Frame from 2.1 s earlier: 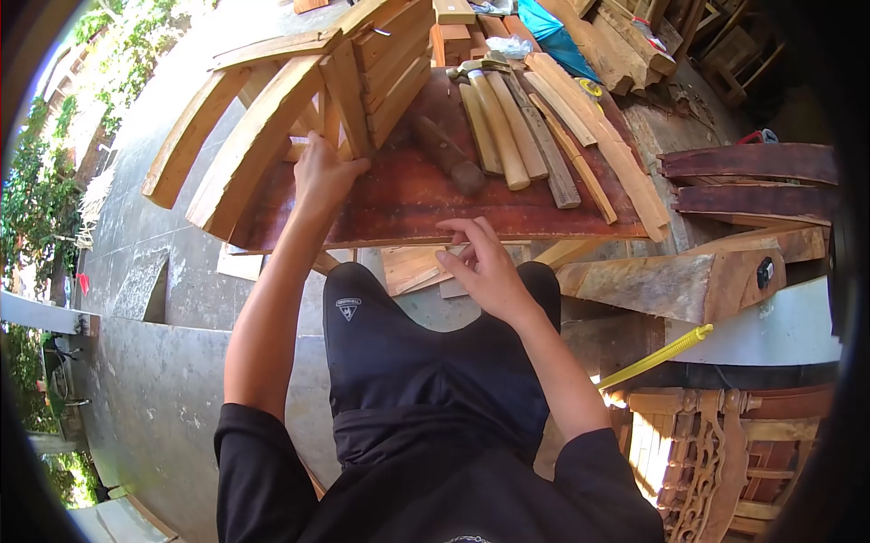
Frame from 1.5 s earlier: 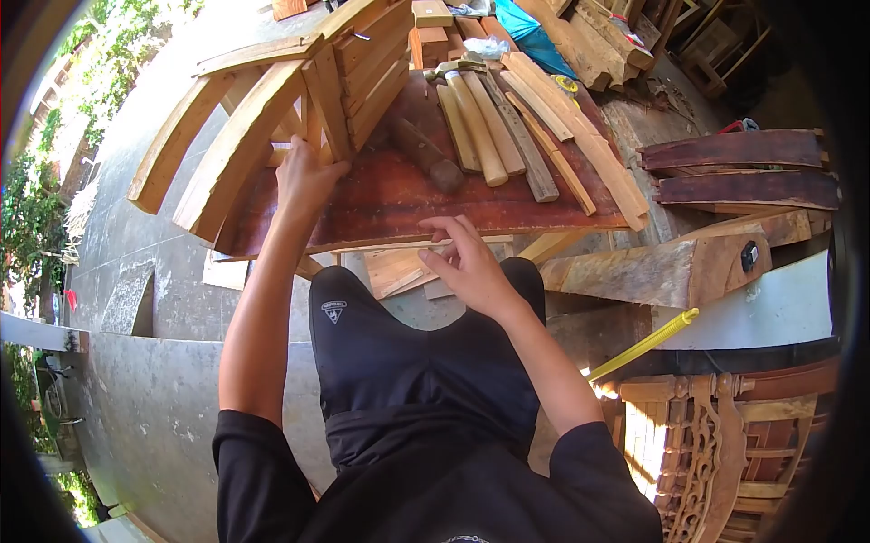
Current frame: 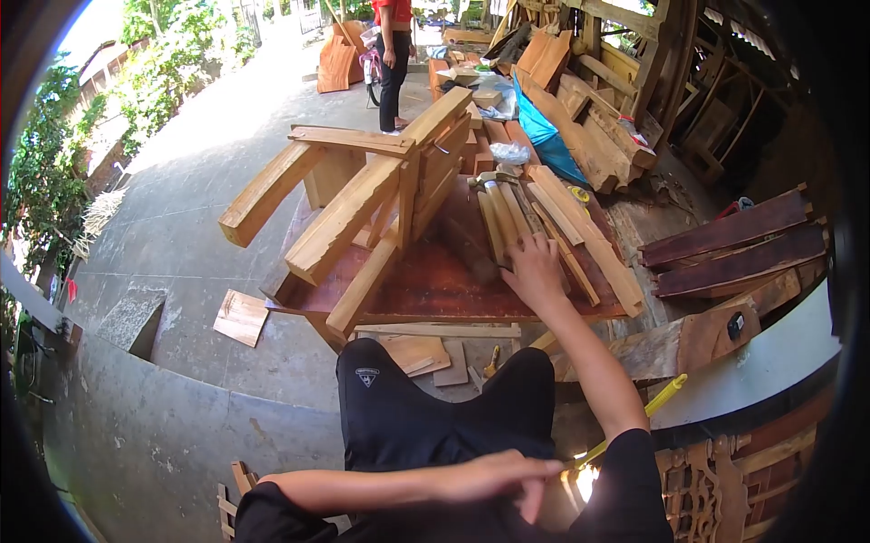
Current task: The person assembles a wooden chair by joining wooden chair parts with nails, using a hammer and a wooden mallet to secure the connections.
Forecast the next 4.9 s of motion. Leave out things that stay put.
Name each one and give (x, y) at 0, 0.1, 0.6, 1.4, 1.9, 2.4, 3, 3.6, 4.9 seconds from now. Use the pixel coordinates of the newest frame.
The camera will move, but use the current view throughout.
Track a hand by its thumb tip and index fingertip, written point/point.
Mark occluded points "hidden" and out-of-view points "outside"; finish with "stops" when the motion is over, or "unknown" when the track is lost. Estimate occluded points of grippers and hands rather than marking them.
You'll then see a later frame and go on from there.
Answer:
short curved wooden slat: (491, 225) (491, 225) (526, 232) (381, 320) hidden hidden hidden hidden hidden
left hand: (547, 469)/(533, 519) (519, 435)/(515, 490) (474, 383)/(475, 375) (384, 345)/(373, 305) (349, 250)/(336, 227) (351, 219)/(351, 195) (344, 209)/(352, 189) (332, 207)/(344, 192) (361, 222)/(353, 211)
right hand: (505, 273)/(511, 256) (503, 272)/(510, 257) (571, 233)/(561, 240) (450, 314)/(441, 317) (418, 370)/(411, 355) (430, 378)/(423, 363) (423, 388)/(417, 371) (434, 367)/(428, 351) (378, 297)/(402, 248)

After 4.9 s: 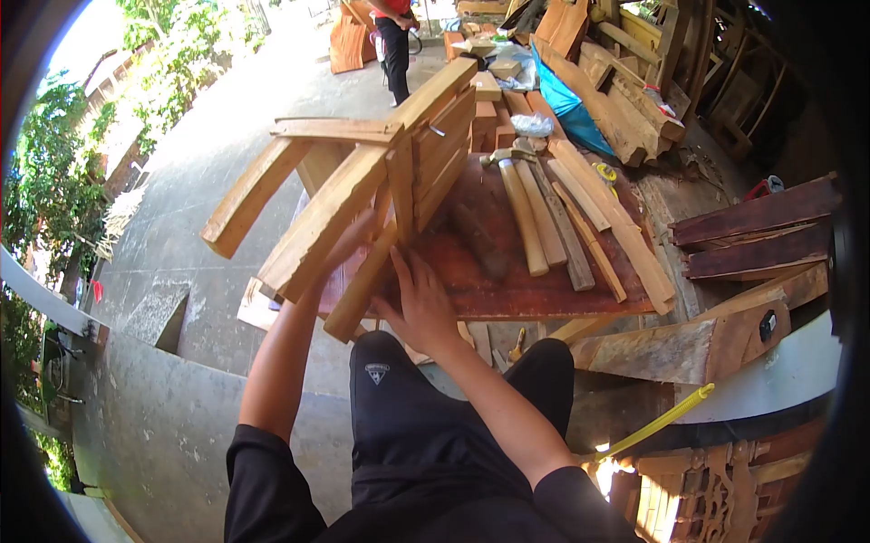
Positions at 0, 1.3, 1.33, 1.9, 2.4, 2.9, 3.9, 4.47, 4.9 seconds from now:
short curved wooden slat: hidden (361, 198) (362, 198) (363, 197) (347, 212) (358, 206) hidden (343, 221) (325, 298)
left hand: (362, 214)/(355, 202) (390, 218)/(358, 225) (389, 218)/(358, 225) (385, 219)/(359, 218) (374, 237)/(352, 234) (359, 234)/(343, 218) (356, 236)/(358, 206) (337, 262)/(326, 240) (301, 355)/(294, 333)
right hand: (377, 300)/(401, 245) (378, 301)/(402, 248) (378, 301)/(402, 248) (377, 302)/(402, 248) (382, 303)/(402, 250) (387, 308)/(403, 251) (385, 306)/(401, 249) (386, 305)/(402, 250) (395, 303)/(412, 251)

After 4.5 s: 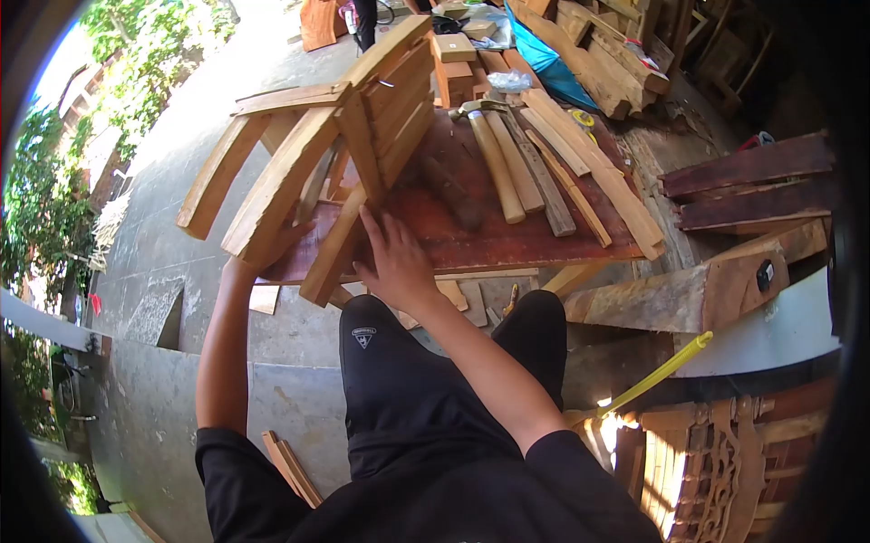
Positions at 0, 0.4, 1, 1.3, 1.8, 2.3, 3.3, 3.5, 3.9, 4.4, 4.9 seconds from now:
dark wooden mallet: (450, 193) (450, 193) (477, 181) stops
short curved wooden slat: (314, 187) (300, 263) (412, 235) (413, 227) stops
left hand: (309, 226)/(297, 206) (277, 322)/(270, 301) (403, 281)/(381, 254) (390, 252)/(357, 215) (381, 196)/(340, 185) (385, 207)/(339, 175) (354, 177)/(352, 165) (360, 155)/(362, 146) (342, 156)/(333, 140) (349, 160)/(344, 150) (366, 191)/(343, 163)
right hand: (360, 264)/(369, 205) (367, 260)/(378, 205) (477, 209)/(483, 184) stops

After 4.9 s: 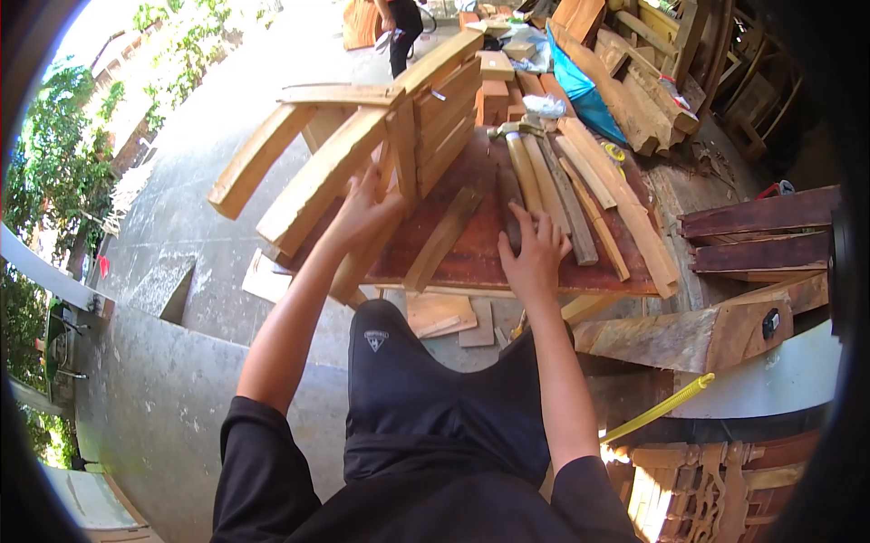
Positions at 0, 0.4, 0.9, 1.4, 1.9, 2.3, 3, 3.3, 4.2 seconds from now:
left hand: (402, 197)/(382, 166) (418, 216)/(376, 178) (416, 216)/(379, 185) (413, 211)/(381, 185) (412, 211)/(380, 189) (418, 208)/(379, 187) (414, 209)/(378, 189) (419, 209)/(379, 188) (406, 212)/(375, 163)

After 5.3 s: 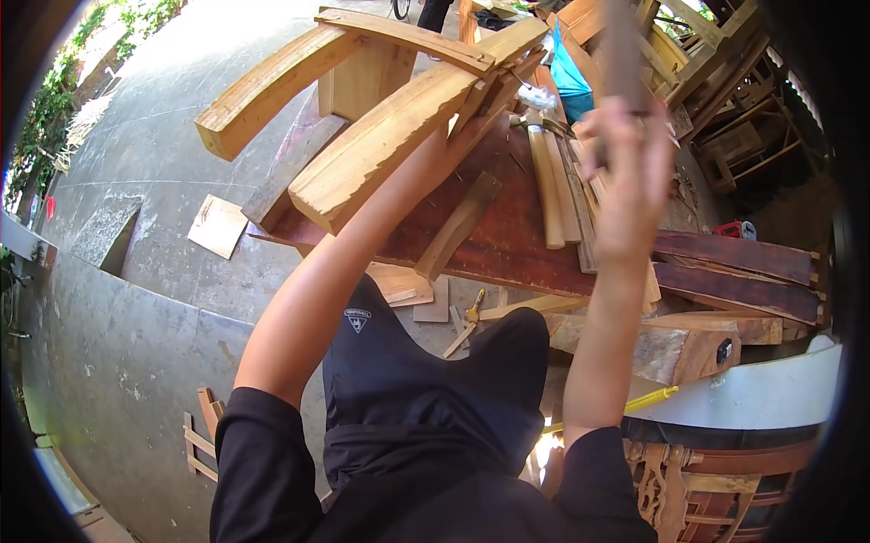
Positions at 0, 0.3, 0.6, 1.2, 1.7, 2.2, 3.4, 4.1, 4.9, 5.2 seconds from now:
dark wooden mallet: (621, 68) (599, 70) (690, 83) (514, 81) (604, 64) (667, 54) (540, 204) (512, 198) stops
claw hammer with wooden handle: (545, 181) (545, 181) (545, 181) (545, 181) (545, 181) (545, 181) (545, 181) (554, 179) (616, 94) (651, 96)
left hand: (490, 125)/(463, 95) (490, 124)/(465, 93) (484, 124)/(463, 94) (490, 124)/(467, 92) (485, 125)/(463, 92) (486, 124)/(466, 88) (494, 129)/(459, 113) (492, 125)/(456, 103) (489, 119)/(468, 98) (489, 118)/(468, 97)
right hand: (611, 108)/(612, 84) (593, 106)/(606, 86) (660, 86)/(648, 73) (556, 98)/(581, 60) (606, 77)/(618, 48) (645, 61)/(664, 40) (544, 225)/(558, 196) (532, 150)/(534, 160) (589, 105)/(607, 54) (611, 83)/(626, 40)

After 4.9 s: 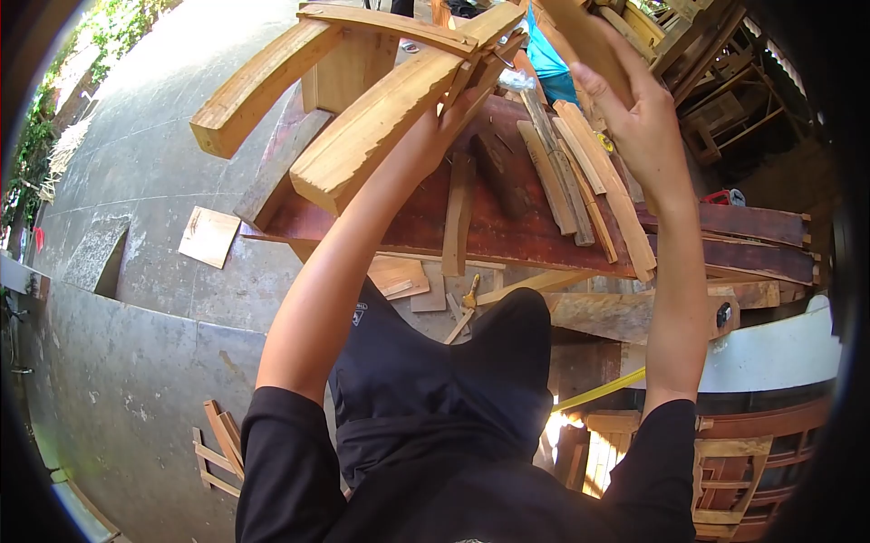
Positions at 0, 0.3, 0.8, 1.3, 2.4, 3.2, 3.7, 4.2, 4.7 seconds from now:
claw hammer with wooden handle: (598, 65) (631, 64) (640, 81) (604, 101) (574, 203) (521, 199) (553, 212) (541, 207) (566, 189)
left hand: (475, 99)/(453, 81) (475, 97)/(452, 80) (476, 97)/(453, 79) (474, 97)/(450, 80) (472, 96)/(442, 71) (451, 97)/(434, 83) (432, 102)/(422, 94) (436, 103)/(420, 95) (382, 129)/(363, 112)
right hand: (573, 77)/(586, 29) (593, 54)/(603, 14) (610, 60)/(620, 31) (575, 89)/(595, 42) (547, 196)/(545, 182) (483, 194)/(481, 181) (513, 198)/(518, 182) (501, 195)/(506, 176) (552, 217)/(562, 184)

